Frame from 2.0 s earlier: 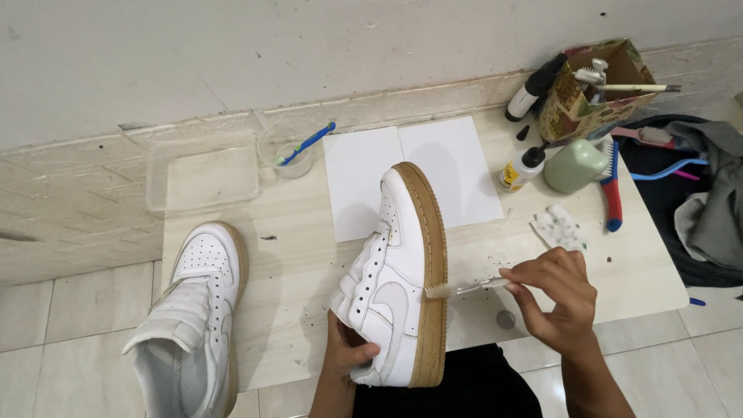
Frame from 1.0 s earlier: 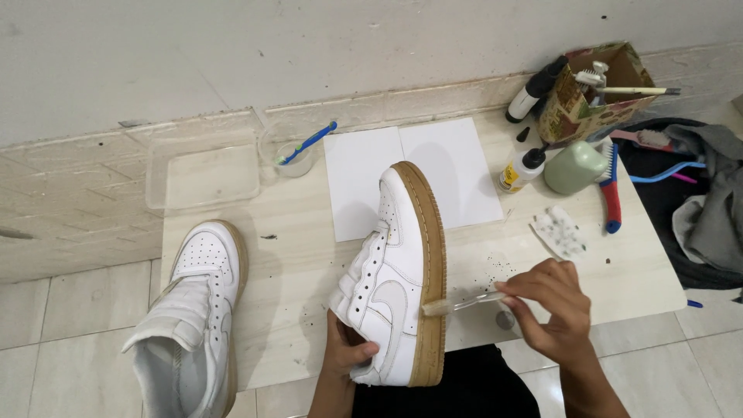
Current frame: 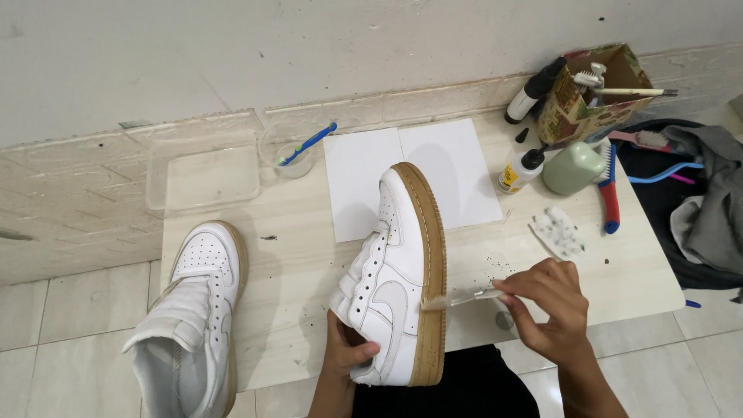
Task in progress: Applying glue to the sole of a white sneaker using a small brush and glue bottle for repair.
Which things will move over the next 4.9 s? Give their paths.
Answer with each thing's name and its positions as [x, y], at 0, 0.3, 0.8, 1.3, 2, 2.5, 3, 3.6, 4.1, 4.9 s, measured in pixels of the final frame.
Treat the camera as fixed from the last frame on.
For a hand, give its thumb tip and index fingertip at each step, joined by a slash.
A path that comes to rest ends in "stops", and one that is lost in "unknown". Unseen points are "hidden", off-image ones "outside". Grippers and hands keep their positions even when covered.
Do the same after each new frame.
clear-handled toothbrush: [474, 297] [479, 289] [481, 302] [472, 310] [476, 300] [475, 311] [475, 315] [476, 317] [480, 302] [478, 305]
right hand: [502, 290]/[498, 285] [505, 287]/[505, 283] [507, 298]/[504, 290] [501, 301]/[496, 295] [503, 296]/[498, 290] [503, 304]/[497, 299] [504, 306]/[498, 302] [506, 307]/[499, 303] [508, 298]/[502, 293] [509, 298]/[503, 294]

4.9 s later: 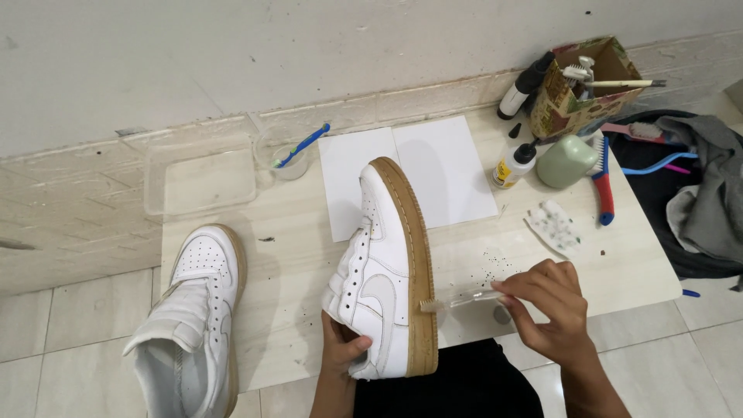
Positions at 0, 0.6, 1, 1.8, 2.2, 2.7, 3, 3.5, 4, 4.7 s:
white sneaker with tan sole: [387, 275] [385, 274] [387, 275] [385, 276] [386, 275] [388, 275] [386, 274] [365, 264] [354, 266] [355, 269]
clear-handled toothbrush: [472, 298] [478, 299] [469, 321] [460, 318] [465, 300] [468, 293] [458, 318] [480, 304] [465, 314] [460, 324]
left hand: [369, 339]/[344, 286] [367, 338]/[339, 288] [368, 341]/[341, 289] [367, 341]/[341, 289] [368, 342]/[342, 288] [369, 344]/[340, 291] [368, 341]/[341, 292] [367, 341]/[321, 300] [381, 338]/[326, 309] [380, 343]/[332, 313]
right hand: [503, 290]/[496, 287] [505, 293]/[502, 287] [495, 308]/[488, 306] [488, 307]/[480, 304] [491, 294]/[487, 292] [496, 288]/[490, 285] [483, 308]/[479, 305] [503, 305]/[505, 298] [476, 327]/[476, 317] [472, 338]/[476, 335]

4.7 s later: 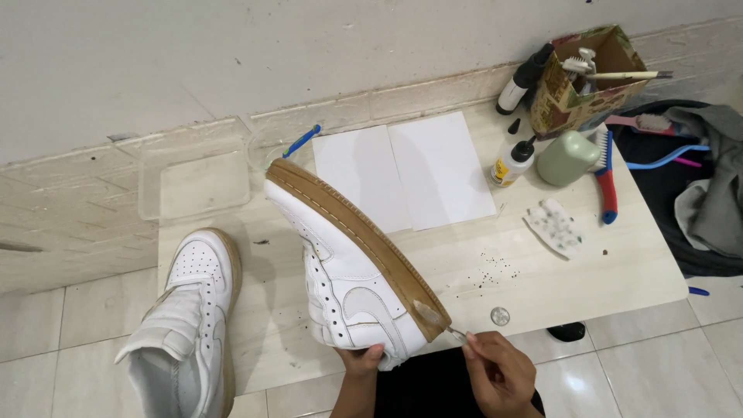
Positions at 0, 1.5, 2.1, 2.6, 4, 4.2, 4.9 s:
white sneaker with tan sole: [353, 271] [355, 267] [353, 268] [353, 269] [374, 267] [386, 267] [399, 271]
clear-handled toothbrush: [454, 331] [452, 346] [449, 338] [451, 336] [456, 326] [464, 325] [472, 311]
left hand: [378, 345]/[331, 315] [377, 340]/[326, 309] [378, 342]/[327, 313] [382, 341]/[329, 313] [378, 345]/[334, 307] [383, 347]/[341, 302] [390, 354]/[340, 288]
right hand: [466, 345]/[470, 342] [463, 356]/[467, 352] [462, 351]/[466, 347] [461, 349]/[465, 346] [468, 341]/[474, 339] [478, 340]/[483, 335] [486, 324]/[493, 329]

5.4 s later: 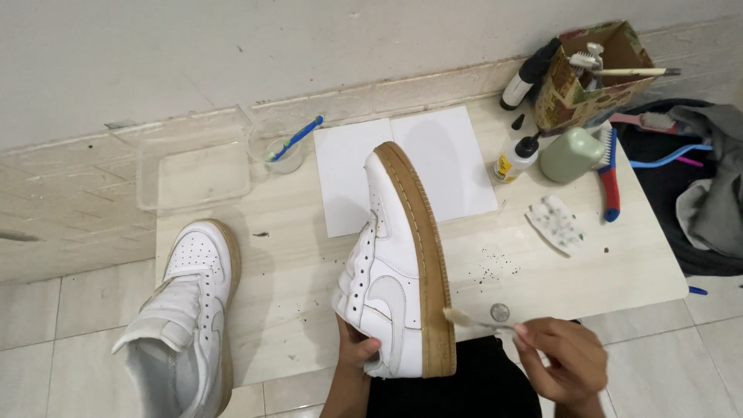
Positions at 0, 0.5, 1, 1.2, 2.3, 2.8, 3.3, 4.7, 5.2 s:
clear-handled toothbrush: [492, 325] [504, 295] [509, 301] [517, 293] [496, 306] [496, 306] [502, 309] [497, 336] [491, 332]
right hand: [516, 331]/[521, 330] [531, 297]/[543, 304] [538, 304]/[547, 311] [541, 299]/[552, 303] [522, 303]/[531, 308] [522, 307]/[529, 310] [532, 315]/[540, 324] [530, 337]/[537, 343] [523, 330]/[529, 336]

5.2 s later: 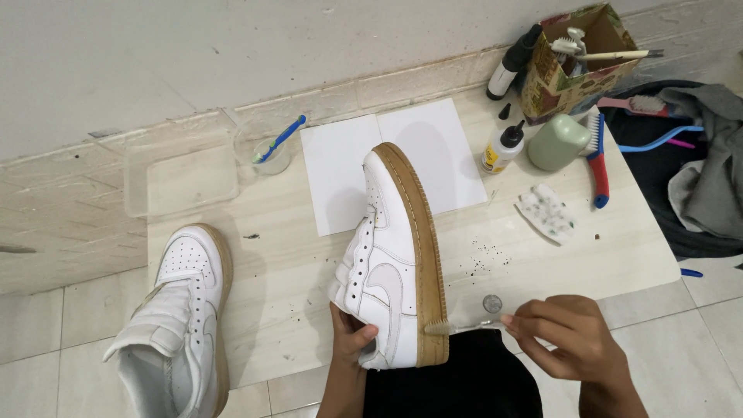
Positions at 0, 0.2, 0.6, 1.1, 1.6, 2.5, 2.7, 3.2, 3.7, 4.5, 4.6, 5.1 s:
white sneaker with tan sole: [395, 264] [402, 267] [412, 274] [409, 271] [411, 271] [407, 272] [409, 273] [411, 273] [413, 272] stops
clear-handled toothbrush: [478, 325] [488, 302] [497, 271] [494, 271] [491, 285] [494, 288] [496, 272] [496, 289] [499, 292] [505, 278] [505, 274] [503, 281]
left hand: [374, 329]/[347, 283] [379, 335]/[353, 284] [383, 338]/[362, 282] [384, 337]/[357, 285] [388, 342]/[354, 275] [380, 340]/[354, 285] [382, 341]/[355, 285] [386, 344]/[355, 276] [388, 344]/[357, 271] [393, 349]/[373, 268] [393, 350]/[376, 269] [393, 350]/[380, 271]
right hand: [509, 322]/[516, 327] [514, 303]/[523, 309] [525, 279]/[533, 282] [521, 277]/[529, 277] [521, 285]/[525, 285] [526, 288]/[532, 293] [528, 279]/[536, 283] [524, 289]/[534, 293] [529, 292]/[533, 292] [538, 282]/[547, 287] [536, 279]/[549, 287] [536, 286]/[543, 289]

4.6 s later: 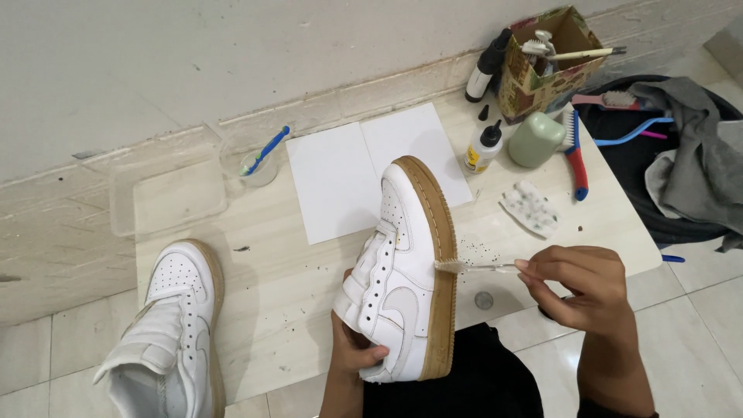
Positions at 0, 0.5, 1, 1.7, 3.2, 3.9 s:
left hand: [385, 349]/[365, 271] [384, 349]/[369, 273] [387, 347]/[366, 272] [387, 344]/[360, 270] [388, 348]/[366, 271] [380, 347]/[350, 280]

